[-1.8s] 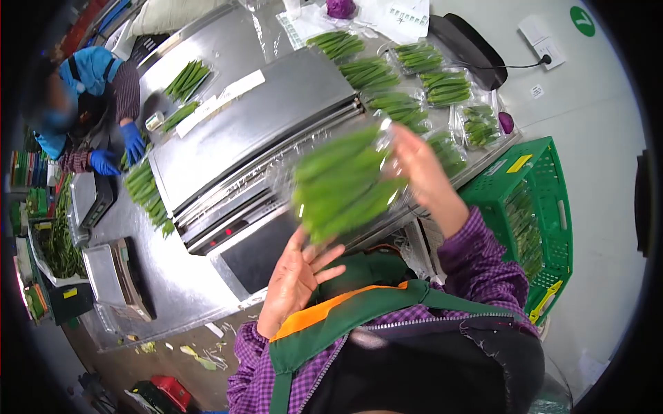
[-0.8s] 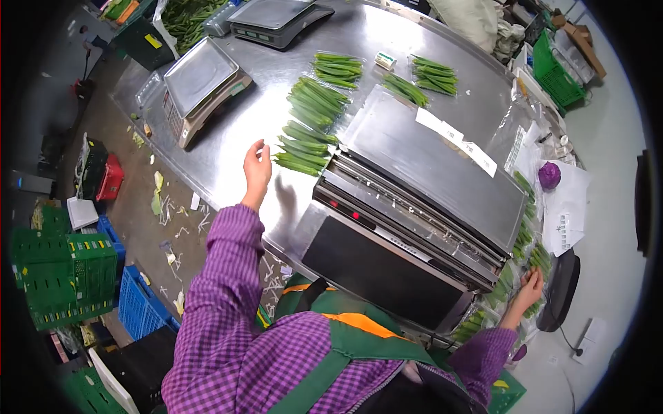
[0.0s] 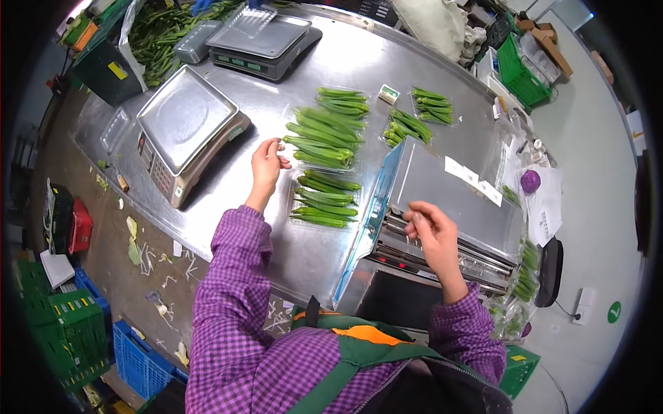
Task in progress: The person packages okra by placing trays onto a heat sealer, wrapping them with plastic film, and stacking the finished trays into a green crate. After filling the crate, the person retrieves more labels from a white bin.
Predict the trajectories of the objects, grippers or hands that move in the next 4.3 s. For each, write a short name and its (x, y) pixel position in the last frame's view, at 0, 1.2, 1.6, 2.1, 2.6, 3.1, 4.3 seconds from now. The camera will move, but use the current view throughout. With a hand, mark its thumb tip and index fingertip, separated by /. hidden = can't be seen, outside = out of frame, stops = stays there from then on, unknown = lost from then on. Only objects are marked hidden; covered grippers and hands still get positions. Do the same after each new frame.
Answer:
clear tray of okra: (323, 138) (481, 220) (481, 220) (482, 218) (458, 292) (423, 316) (438, 361)
clear plastic wrapping film: hidden (448, 255) (471, 269) (455, 223) (452, 268) (444, 254) (444, 254)
left hand: (276, 143)/(280, 140) (420, 248)/(412, 238) (441, 273)/(444, 267) (470, 172)/(460, 171) (446, 257)/(437, 264) (400, 301)/(392, 311) (448, 368)/(439, 344)
right hand: (417, 216)/(411, 207) (491, 272)/(496, 271) (525, 276)/(522, 272) (508, 203)/(504, 196) (501, 278)/(482, 277) (465, 310)/(455, 312) (466, 345)/(441, 341)

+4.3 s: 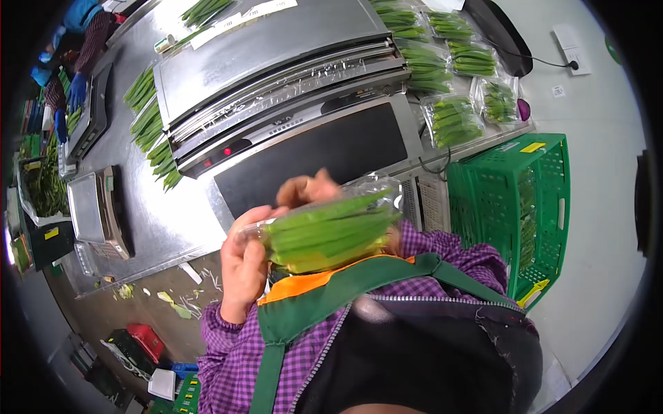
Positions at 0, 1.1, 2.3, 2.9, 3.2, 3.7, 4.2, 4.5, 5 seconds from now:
clear tray of okra: (326, 228) (455, 119) (457, 113) stops
clear tray of okra: (164, 166) (164, 166) (147, 207) (189, 96) (237, 54) stops
single okra pod: hidden hidden (122, 187) (149, 169) (142, 170) (173, 46) hidden hidden hidden
clear plastic wrapping film: (290, 95) (290, 95) (290, 95) (290, 95) (290, 95) (290, 95) (290, 95) (266, 111) (260, 116)
left hand: (262, 249)/(263, 214) (234, 180)/(237, 171) (129, 241)/(130, 236) (147, 182)/(142, 172) (143, 185)/(140, 181) (163, 70)/(159, 60) (168, 91)/(165, 84) (199, 126)/(188, 127) (181, 159)/(182, 142)
right hand: (318, 189)/(282, 205) (486, 99)/(489, 87) (150, 187)/(155, 179) (215, 50)/(214, 51) (280, 21)/(276, 21) (287, 26)/(288, 23) (310, 28)/(317, 30) (313, 72)/(322, 66) (325, 52)/(313, 52)

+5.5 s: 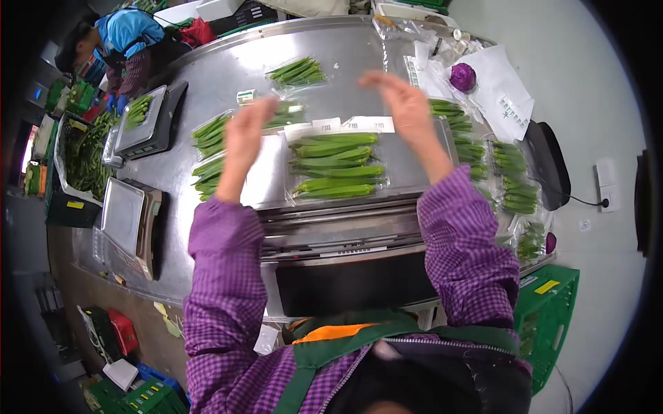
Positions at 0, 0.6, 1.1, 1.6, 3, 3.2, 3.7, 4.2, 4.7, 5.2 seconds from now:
clear tray of okra: (336, 166) (349, 206) (358, 288) (355, 303) (388, 301) (435, 279) (542, 243) hidden hidden hidden
clear tray of okra: (209, 177) (209, 177) (209, 177) (209, 177) (209, 177) (209, 177) (209, 177) (209, 177) (226, 249) (230, 241)
clear plastic wrapping film: (331, 140) (354, 239) (357, 210) stops
left hand: (265, 105)/(273, 101) (284, 186)/(300, 202) (312, 280)/(318, 292) (278, 297)/(284, 304) (350, 303)/(365, 298) (416, 303)/(425, 296) (416, 297)/(420, 290) (224, 279)/(223, 272) (204, 268)/(200, 260) (206, 284)/(192, 274)
right hand: (382, 88)/(368, 76) (399, 182)/(391, 195) (397, 274)/(389, 279) (430, 282)/(422, 282) (446, 292)/(428, 281) (485, 270)/(473, 263) (562, 252)/(562, 243) (513, 188)/(508, 177) (225, 282)/(227, 256) (232, 242)/(241, 222)

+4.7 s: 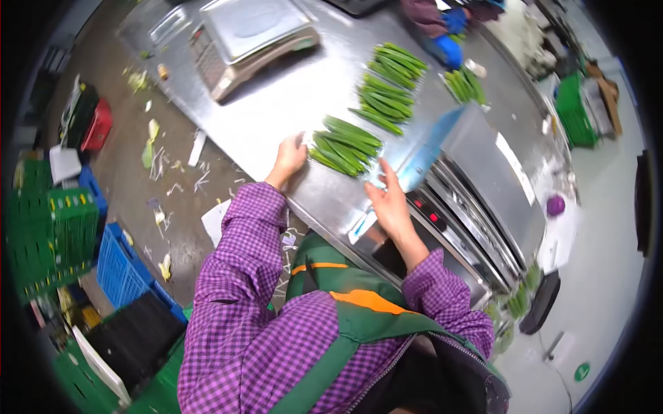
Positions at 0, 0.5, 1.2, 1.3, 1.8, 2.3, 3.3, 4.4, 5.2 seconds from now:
clear tray of okra: (345, 147) (342, 141) (394, 144) (441, 161) (510, 201) (512, 204) (513, 204) (428, 286) (414, 329)
clear plastic wrapping film: (463, 219) (463, 219) (463, 219) (463, 219) (463, 219) (463, 227) (489, 208) (479, 232) (479, 232)
left hand: (305, 143)/(305, 131) (299, 160)/(295, 137) (352, 172)/(347, 133) (403, 179)/(406, 142) (496, 193)/(503, 175) (464, 205)/(462, 194) (523, 166)/(512, 165) (402, 244)/(399, 254) (455, 328)/(460, 306)
right hand: (367, 187)/(382, 165) (365, 149)/(378, 140) (448, 180)/(460, 154) (485, 197)/(499, 178) (524, 231)/(528, 222) (514, 267)/(515, 269) (545, 215)/(543, 207) (483, 302)/(479, 298) (431, 356)/(413, 343)

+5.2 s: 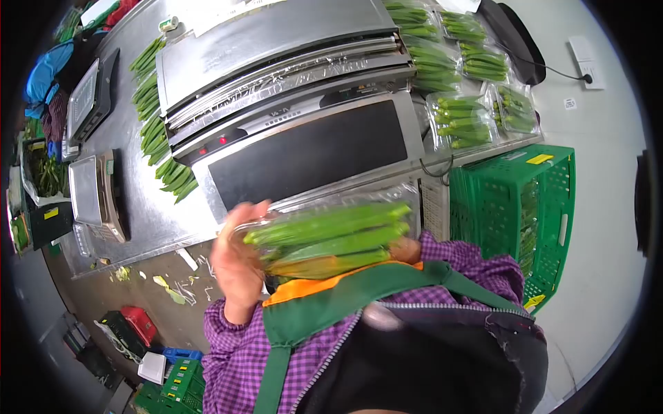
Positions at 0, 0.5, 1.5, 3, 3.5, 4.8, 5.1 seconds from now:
clear tray of okra: (326, 238) (345, 179) (486, 64) stops
clear tray of okra: (177, 178) (177, 178) (177, 178) (134, 178) (254, 36) (253, 37) (253, 42)
clear plastic wrapping film: (290, 83) (290, 83) (290, 83) (290, 83) (290, 83) (266, 65) (269, 86)
left hand: (244, 239)/(247, 202) (293, 204)/(316, 190) (302, 182)/(302, 174) (112, 217)/(107, 203) (201, 67)/(199, 54) (203, 16)/(202, 21) (189, 39)/(210, 47)
right hand: (388, 244)/(358, 246) (410, 156)/(394, 140) (512, 61)/(516, 60) (158, 150)/(152, 131) (296, 10)/(297, 4) outside outside/(289, 16)

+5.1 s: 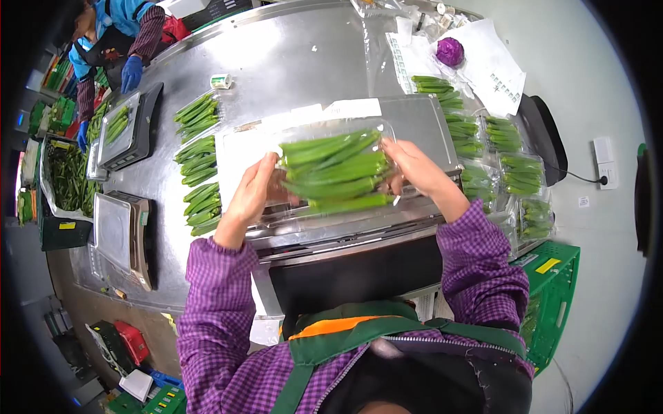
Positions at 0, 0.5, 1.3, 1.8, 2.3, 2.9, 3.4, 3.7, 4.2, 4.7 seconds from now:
clear tray of okra: (335, 171) (355, 292) (352, 321) (385, 367) (434, 372) (525, 155) (503, 136) (502, 136) hidden hidden
clear tray of okra: (203, 208) (203, 208) (203, 208) (203, 208) (203, 208) (203, 208) (203, 208) (203, 208) (209, 206) (211, 254)
clear plastic wrapping film: (337, 207) (350, 206) (350, 206) (350, 206) (350, 206) (350, 206) (350, 206) (350, 206) hidden hidden
left hand: (271, 156)/(289, 162) (302, 268)/(318, 272) (303, 316)/(305, 311) (308, 363)/(310, 335) (334, 354)/(345, 341) (399, 286)/(401, 274) (364, 274)/(359, 264) (213, 262)/(211, 254) (185, 227)/(184, 222) (193, 280)/(188, 271)
right hand: (385, 139)/(374, 151) (393, 261)/(383, 264) (385, 309)/(383, 300) (380, 347)/(363, 337) (472, 348)/(457, 317) (553, 161)/(551, 151) (525, 129)/(527, 124) (522, 133)/(522, 126) (295, 271)/(288, 267) (219, 243)/(220, 224)

